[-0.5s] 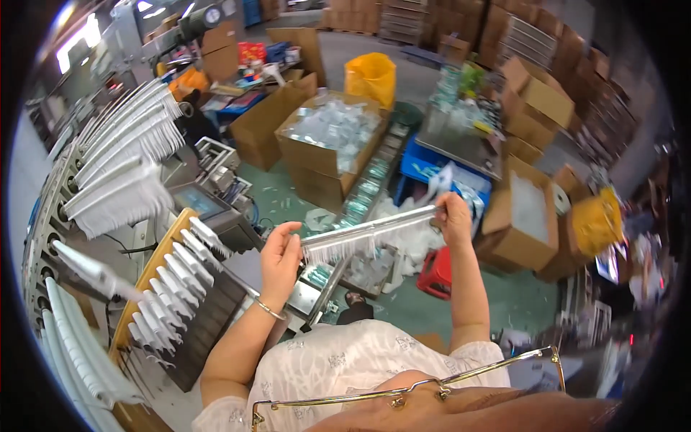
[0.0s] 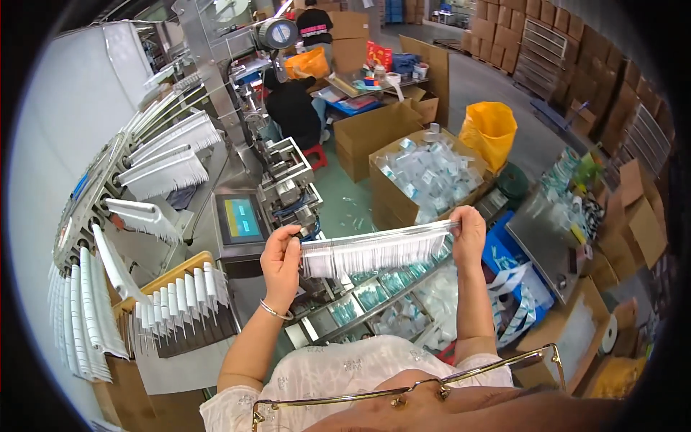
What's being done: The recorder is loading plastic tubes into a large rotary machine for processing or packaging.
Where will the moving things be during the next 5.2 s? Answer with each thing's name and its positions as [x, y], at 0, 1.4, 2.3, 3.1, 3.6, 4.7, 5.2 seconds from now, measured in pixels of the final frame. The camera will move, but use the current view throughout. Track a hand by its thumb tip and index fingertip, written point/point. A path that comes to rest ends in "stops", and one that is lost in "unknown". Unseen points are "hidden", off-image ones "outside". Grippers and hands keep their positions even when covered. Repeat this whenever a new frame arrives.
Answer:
thin metal rod: [376, 234] [246, 84] [181, 123] [190, 117] [299, 116] [259, 239] [256, 235]
row of white plastic tubes: [373, 253] [247, 87] [171, 128] stops
left hand: [295, 239]/[297, 227] [205, 121]/[191, 108] [262, 337]/[261, 333] [268, 341]/[266, 338] [282, 297]/[278, 285] [257, 288]/[250, 273] [262, 297]/[244, 278]
right hand: [472, 210]/[454, 223] [305, 62]/[297, 67] [237, 76]/[232, 91] [246, 73]/[240, 89] [347, 87]/[345, 99] [216, 113]/[216, 116] [253, 180]/[253, 184]

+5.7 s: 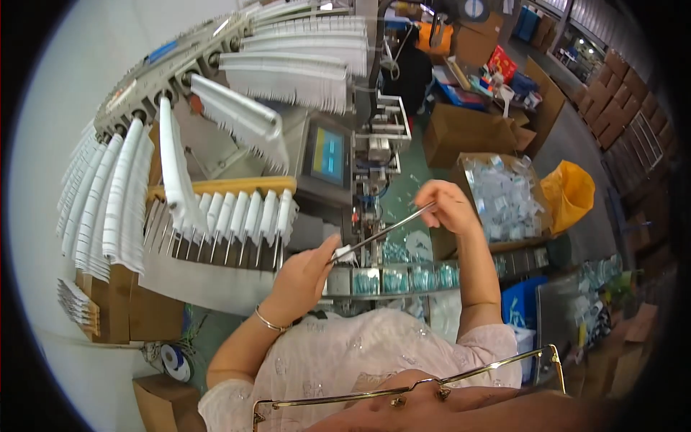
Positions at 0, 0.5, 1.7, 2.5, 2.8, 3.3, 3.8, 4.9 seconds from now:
thin metal rod: [383, 231] [291, 299] [160, 311] [170, 280] [185, 289] [231, 360] [290, 361] [219, 266]
row of white plastic tubes: hidden hidden [156, 298] [167, 276] [182, 289] [224, 361] [276, 362] [217, 280]
left hand: [328, 268]/[333, 237] [210, 323]/[210, 323] [194, 221]/[214, 208] [220, 217]/[222, 188] [210, 242]/[203, 215] [195, 283]/[203, 288] [243, 289]/[257, 286] [170, 274]/[167, 268]
right hand: [430, 202]/[414, 203] [354, 376]/[345, 364] [171, 361]/[163, 355] [181, 329]/[178, 323] [196, 354]/[194, 344] outside/[282, 427] outside/[353, 416] [269, 275]/[269, 272]

